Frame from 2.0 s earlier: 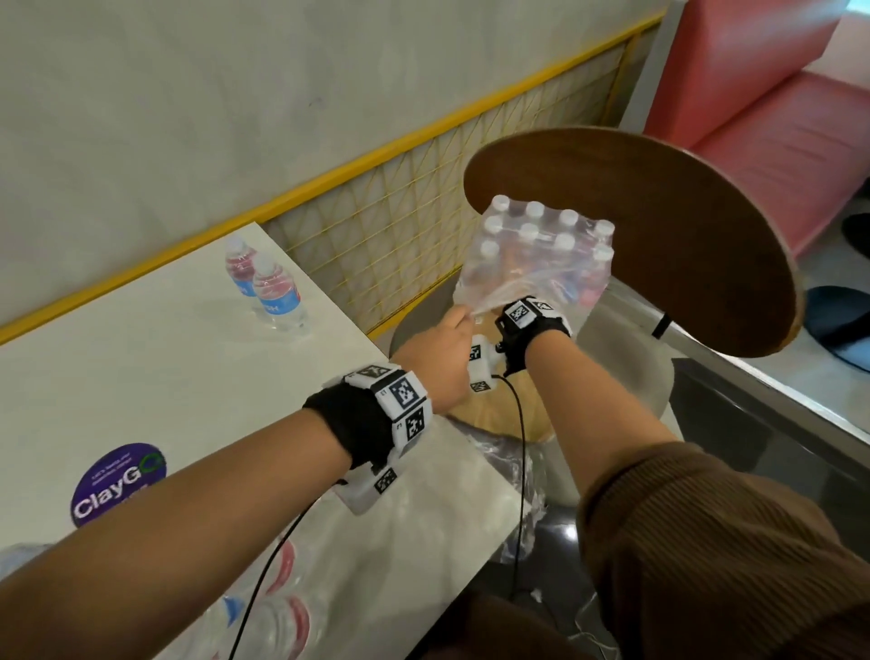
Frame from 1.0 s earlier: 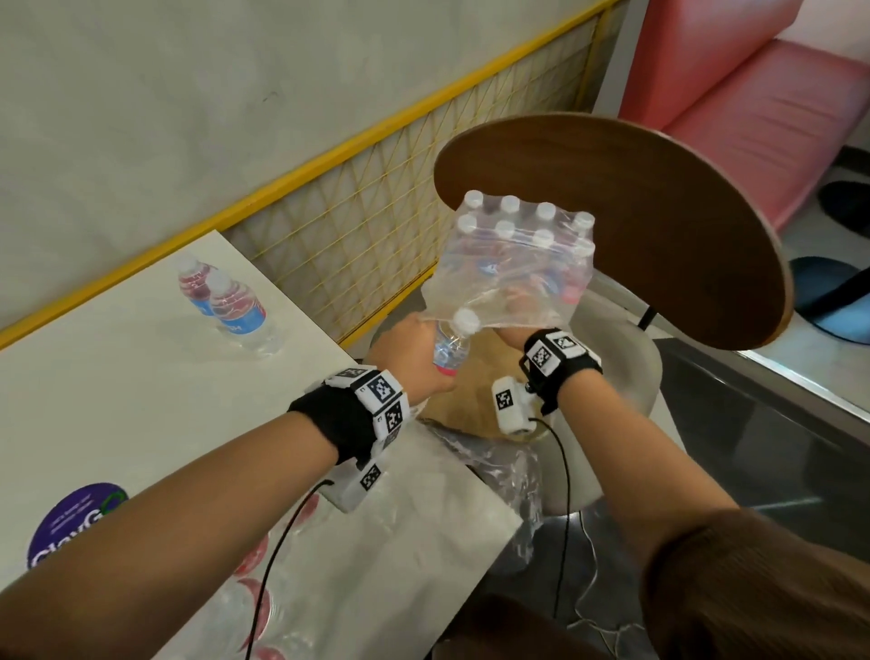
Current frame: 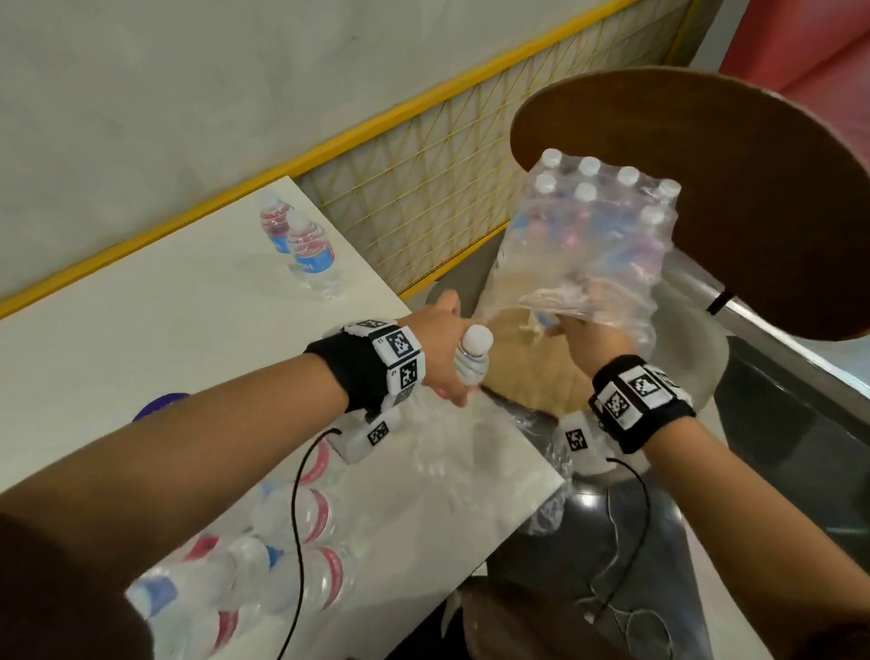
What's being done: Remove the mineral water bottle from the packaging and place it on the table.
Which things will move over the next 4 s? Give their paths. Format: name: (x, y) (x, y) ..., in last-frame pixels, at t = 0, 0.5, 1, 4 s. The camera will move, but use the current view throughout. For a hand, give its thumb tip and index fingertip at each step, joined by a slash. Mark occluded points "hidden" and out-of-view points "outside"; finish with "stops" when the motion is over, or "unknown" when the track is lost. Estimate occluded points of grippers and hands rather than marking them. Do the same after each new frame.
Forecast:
clear plastic bottle packaging: (578, 259) (578, 259) (578, 259) (588, 240)
small water bottle: (470, 359) (419, 430) (409, 433) hidden
small water bottle: (564, 316) (406, 544) (332, 564) hidden
small water bottle: (579, 220) (579, 220) (579, 220) (538, 306)
small water bottle: (644, 242) (644, 242) (644, 242) (613, 252)
left hand: (466, 409)/(468, 359) (409, 453)/(435, 405) (435, 435)/(429, 397) (553, 330)/(531, 295)
right hand: (557, 312)/(553, 318) (413, 542)/(396, 514) (364, 551)/(346, 487) (561, 326)/(575, 313)

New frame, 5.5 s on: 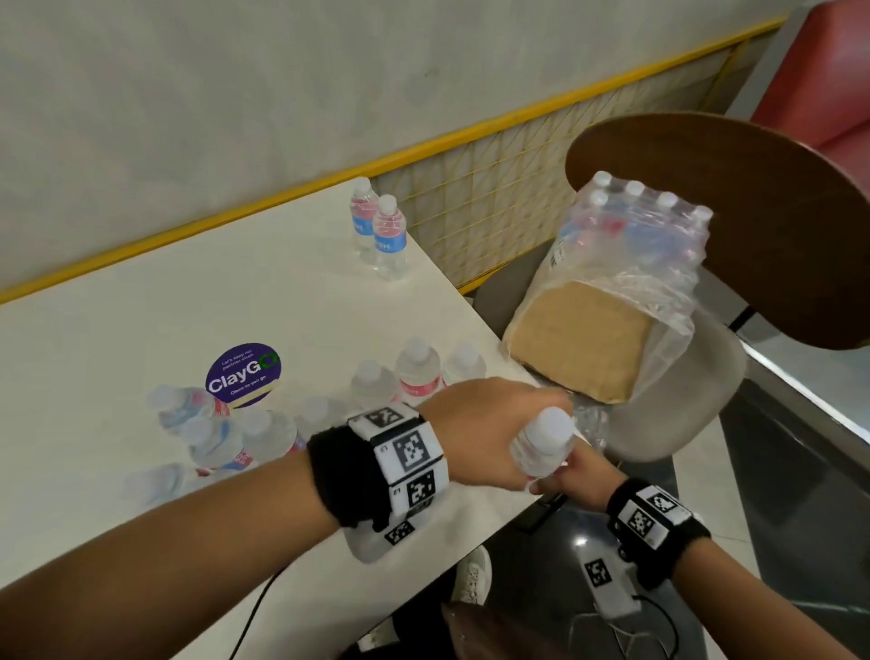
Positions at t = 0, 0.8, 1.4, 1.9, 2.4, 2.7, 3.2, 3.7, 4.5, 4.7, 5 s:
clear plastic bottle packaging: (618, 276) (618, 276) (618, 276) (618, 276) (618, 276) (623, 259) (627, 246) (633, 241) (618, 267) stops
small water bottle: (541, 446) (412, 459) (391, 446) hidden hidden hidden hidden hidden hidden hidden hidden
small water bottle: hidden (475, 463) (452, 440) hidden hidden hidden hidden hidden hidden hidden hidden
small water bottle: (589, 222) (589, 222) (589, 222) (589, 222) (589, 222) (589, 222) (589, 222) (621, 232) (551, 404) (516, 445) (489, 435)
left hand: (540, 480)/(560, 428) (421, 541)/(442, 557) (354, 539)/(381, 547) (487, 480)/(479, 444) (568, 327)/(568, 312) (582, 304)/(599, 285) (569, 263)/(591, 260) (594, 255)/(599, 233) (554, 259)/(579, 239) (556, 258)/(581, 238) (556, 265)/(585, 243)
right hand: (531, 490)/(524, 451) (462, 503)/(460, 452) (436, 481)/(444, 426) (540, 365)/(536, 333) (626, 278)/(616, 262) (639, 290)/(624, 269) (582, 275)/(605, 265) (598, 275)/(608, 253) (549, 410)/(532, 385) (514, 457)/(495, 431) (486, 446)/(474, 416)

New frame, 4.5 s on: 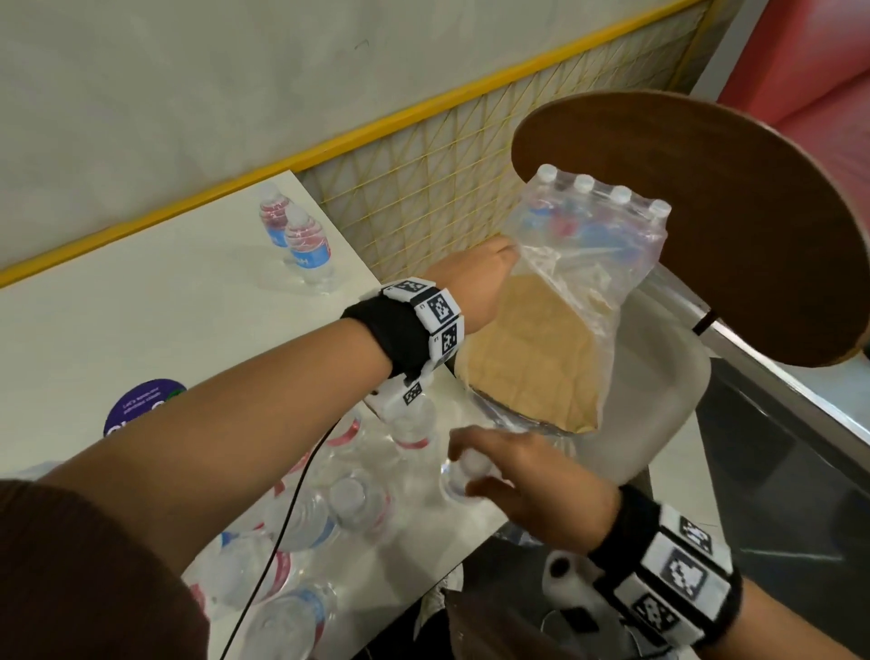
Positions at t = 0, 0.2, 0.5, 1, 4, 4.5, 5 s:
clear plastic bottle packaging: (571, 272) (569, 272) (571, 269) (574, 273) (586, 245) (582, 258) (580, 262)
small water bottle: (466, 475) (431, 519) (399, 507) (376, 503) stops
small water bottle: (575, 208) (575, 208) (575, 208) (575, 208) (524, 306) (522, 314) (511, 316)
small water bottle: (538, 200) (538, 200) (538, 200) (538, 200) (538, 200) (540, 266) (541, 348)
left hand: (482, 282)/(513, 255) (484, 282)/(514, 255) (484, 291)/(519, 262) (495, 292)/(514, 273) (530, 316)/(534, 275) (529, 333)/(533, 292) (520, 343)/(523, 290)
right hand: (464, 481)/(445, 449) (427, 534)/(406, 503) (392, 526)/(380, 486) (433, 479)/(411, 441) unknown

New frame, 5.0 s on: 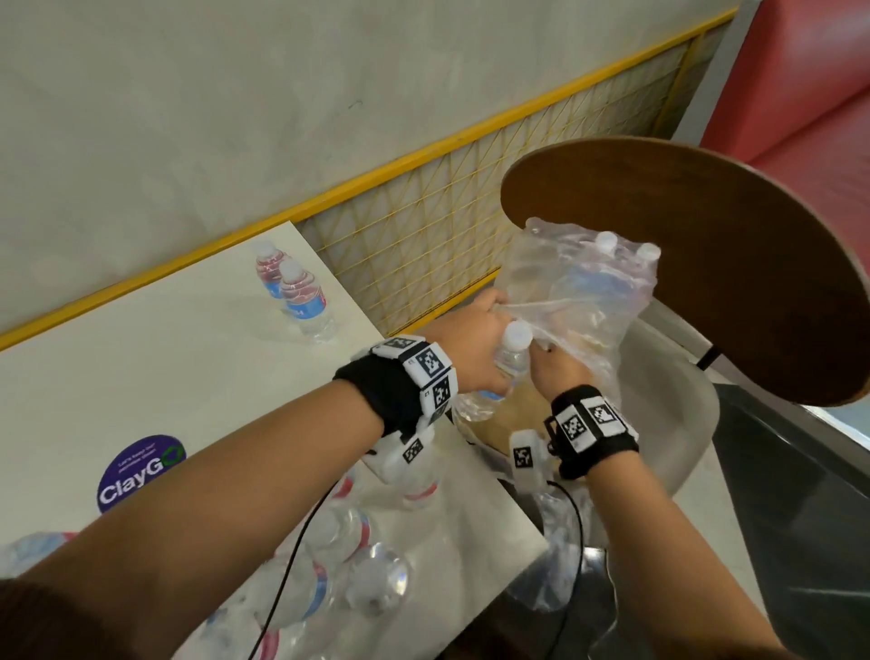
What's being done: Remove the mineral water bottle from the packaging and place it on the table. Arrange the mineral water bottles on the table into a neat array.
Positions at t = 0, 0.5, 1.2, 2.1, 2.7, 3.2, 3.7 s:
clear plastic bottle packaging: (574, 302) (567, 329) stops
small water bottle: (506, 361) (489, 482) outside outside stops
small water bottle: (535, 396) (540, 514) outside outside (351, 641) (349, 645) (334, 645)
left hand: (512, 394)/(514, 338) (477, 553)/(497, 471) outside outside outside (170, 626)/(197, 542) (187, 629)/(214, 539)
right hand: (527, 334)/(525, 325) (511, 523)/(510, 491) outside outside/(338, 579) outside/(389, 574) (352, 604)/(327, 606) (372, 590)/(408, 585)

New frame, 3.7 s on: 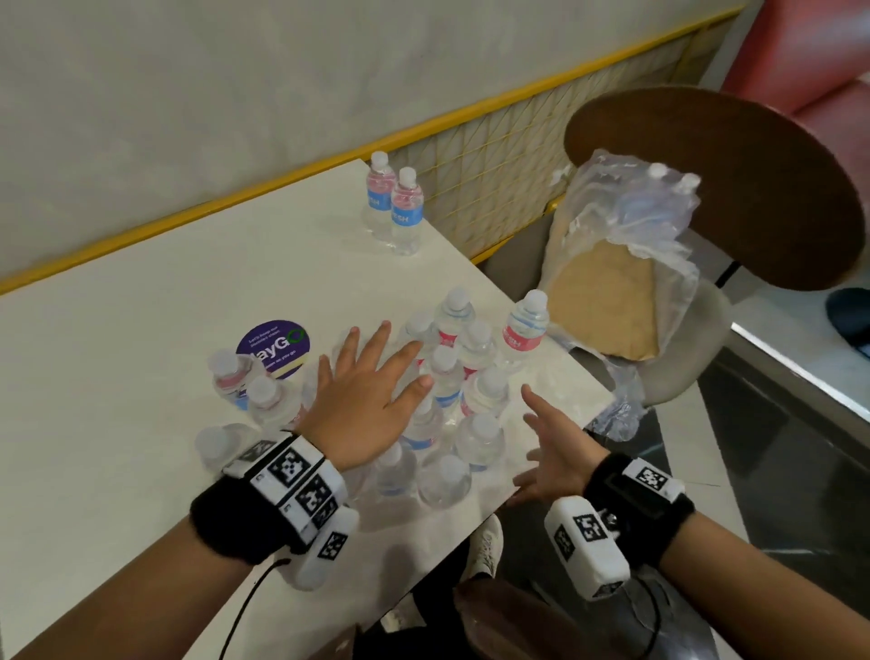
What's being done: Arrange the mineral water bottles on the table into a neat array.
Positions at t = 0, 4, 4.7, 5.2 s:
small water bottle: (646, 195) (597, 244) (611, 242) (613, 230)
small water bottle: (678, 205) (626, 267) (608, 335) (603, 330)
left hand: (426, 376)/(419, 334) (622, 251)/(608, 217) (636, 256)/(634, 214) (638, 249)/(636, 204)
right hand: (523, 384)/(523, 409) (623, 231)/(621, 236) (595, 355)/(587, 319) (589, 335)/(590, 318)

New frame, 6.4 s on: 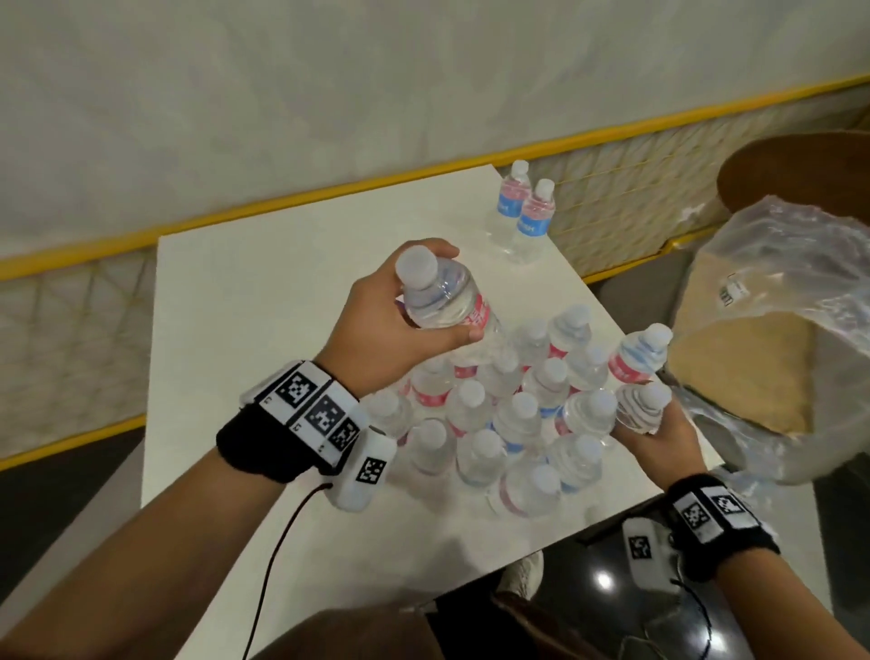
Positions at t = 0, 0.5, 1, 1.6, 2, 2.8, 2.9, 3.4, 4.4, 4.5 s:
small water bottle: (636, 358) (636, 358) (636, 358) (636, 358) (636, 358) (639, 356) (640, 353) (606, 303) (572, 262) (570, 259)
small water bottle: (447, 302) (269, 276) (310, 351) (335, 352) (335, 349) (336, 340) hidden hidden hidden hidden
small water bottle: (568, 333) (568, 333) (568, 333) (568, 333) (568, 333) (571, 337) (565, 333) (519, 291) stops
left hand: (483, 331)/(452, 259) (308, 281)/(257, 242) (339, 357)/(308, 326) (338, 377)/(336, 323) (409, 286)/(424, 250) (585, 319)/(590, 313) (575, 319)/(577, 309) (530, 278)/(524, 260) (527, 275)/(528, 252) (525, 275)/(528, 253)
right hand: (597, 418)/(625, 391) (598, 416)/(635, 385) (600, 414)/(636, 386) (612, 428)/(623, 396) (684, 347)/(688, 332) (644, 350)/(647, 332) (646, 346)/(645, 329) (614, 293)/(599, 276) (579, 250)/(570, 232) (577, 247)/(568, 230)

